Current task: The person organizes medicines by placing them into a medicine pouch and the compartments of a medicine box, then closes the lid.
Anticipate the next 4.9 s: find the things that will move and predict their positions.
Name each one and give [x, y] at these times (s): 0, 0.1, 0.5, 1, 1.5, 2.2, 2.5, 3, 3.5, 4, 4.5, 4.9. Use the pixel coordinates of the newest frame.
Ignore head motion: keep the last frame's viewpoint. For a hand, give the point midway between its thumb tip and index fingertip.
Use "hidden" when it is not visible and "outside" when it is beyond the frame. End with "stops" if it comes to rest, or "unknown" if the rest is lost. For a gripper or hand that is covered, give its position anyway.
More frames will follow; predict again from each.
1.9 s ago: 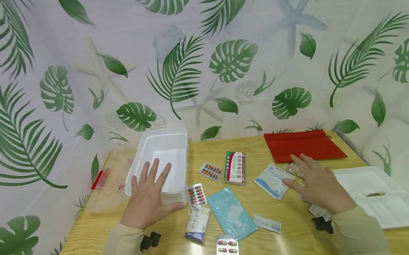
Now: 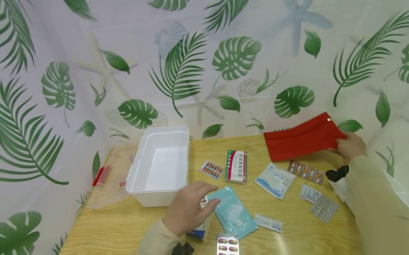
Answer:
red zippered pouch: [304, 139] [305, 135] [297, 133] [294, 136] [280, 135] [220, 146] [215, 156] [226, 158] [208, 159] [209, 160] [211, 162] [214, 162]
left hand: [225, 189] [224, 188] [237, 179] [264, 149] [243, 141] [188, 147] [178, 150] [229, 170] [241, 175] [238, 177] [237, 174] [231, 169]
right hand: [333, 135] [331, 132] [330, 129] [328, 140] [311, 139] [267, 140] [260, 147] [257, 154] [240, 176] [239, 176] [243, 173] [248, 170]

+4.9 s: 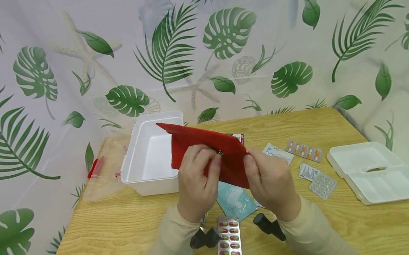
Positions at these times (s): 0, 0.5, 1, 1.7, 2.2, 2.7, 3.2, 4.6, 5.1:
red zippered pouch: [208, 149] [217, 152] [228, 145] [226, 140] [225, 143] [230, 146] [232, 144] [235, 152] [236, 152]
left hand: [227, 155] [212, 148] [190, 144] [166, 143] [165, 146] [185, 141] [200, 144] [201, 143] [206, 141]
right hand: [245, 156] [260, 145] [284, 132] [289, 120] [275, 129] [272, 136] [273, 141] [271, 131] [267, 144]

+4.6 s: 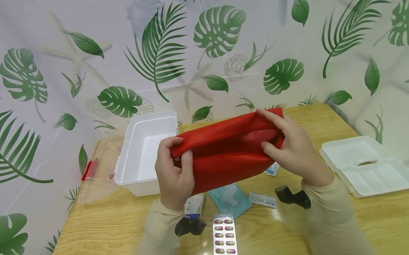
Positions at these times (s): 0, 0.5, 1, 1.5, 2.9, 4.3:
red zippered pouch: [227, 150] [228, 150] [264, 111] [277, 112] [276, 113] [236, 140]
teal flat packet: [229, 197] [229, 197] [229, 197] [229, 197] [227, 173] [248, 149]
left hand: [193, 143] [198, 140] [210, 143] [225, 170] [218, 161] [226, 153]
right hand: [262, 128] [259, 141] [290, 114] [298, 114] [298, 114] [263, 137]

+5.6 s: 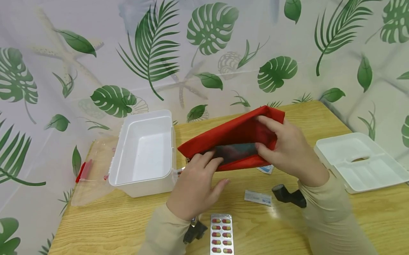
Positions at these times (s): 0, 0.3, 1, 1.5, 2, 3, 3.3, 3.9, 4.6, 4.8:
red zippered pouch: [233, 140] [228, 141] [253, 121] [251, 122] [248, 124] [243, 128] [239, 130] [233, 137] stops
teal flat packet: [233, 152] [228, 152] [246, 126] [244, 127] [242, 131] [237, 134] [235, 137] [238, 146] [234, 148] [232, 145]
white and blue medicine box: [191, 204] [191, 204] [191, 204] [195, 201] [198, 197] [188, 162] [190, 149] [210, 139] [204, 148] [203, 147]
left hand: [230, 166] [223, 163] [204, 160] [211, 174] [206, 193] [197, 148] [192, 145] [210, 142] [208, 148] [205, 151]
right hand: [256, 132] [254, 134] [277, 115] [278, 116] [278, 118] [273, 122] [270, 124] [259, 130] stops

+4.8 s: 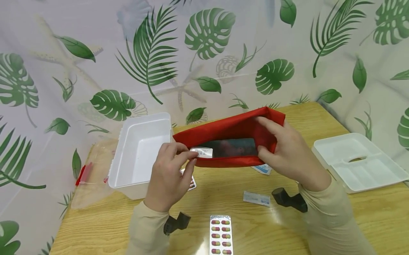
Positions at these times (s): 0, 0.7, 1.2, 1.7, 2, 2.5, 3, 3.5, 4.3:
red zippered pouch: [231, 138] [233, 138] [226, 141] [225, 146] [220, 152] [179, 130] [178, 133] [176, 135] [182, 137]
teal flat packet: [230, 148] [230, 144] [225, 148] [227, 158] [223, 153] hidden hidden hidden [186, 133]
white and blue medicine box: [201, 153] [202, 148] [194, 150] [198, 163] [191, 157] hidden hidden hidden [157, 148]
left hand: [203, 154] [212, 152] [197, 141] [199, 150] [186, 143] [145, 139] [147, 139] [147, 139] [151, 141]
right hand: [259, 133] [261, 130] [259, 131] [257, 131] [253, 134] [244, 129] [226, 158] [229, 165] [233, 168]

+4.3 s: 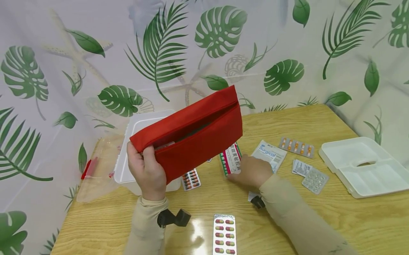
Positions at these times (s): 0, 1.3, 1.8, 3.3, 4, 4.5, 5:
red zippered pouch: [190, 135] [195, 138] [212, 152] [213, 153] [212, 153] [206, 145] [215, 148]
teal flat packet: [194, 131] [200, 135] hidden hidden [215, 150] [210, 143] [221, 148]
white and blue medicine box: [165, 145] [171, 147] [186, 152] [189, 156] [187, 156] [178, 152] [195, 156]
green, red and white medicine box: [231, 159] [268, 106] [278, 94] [236, 148] hidden hidden [229, 155]
left hand: [159, 138] [166, 139] [182, 142] [182, 146] [181, 145] [172, 143] [189, 143]
right hand: [239, 168] [278, 118] [278, 113] [258, 145] [255, 149] [263, 129] [253, 127]

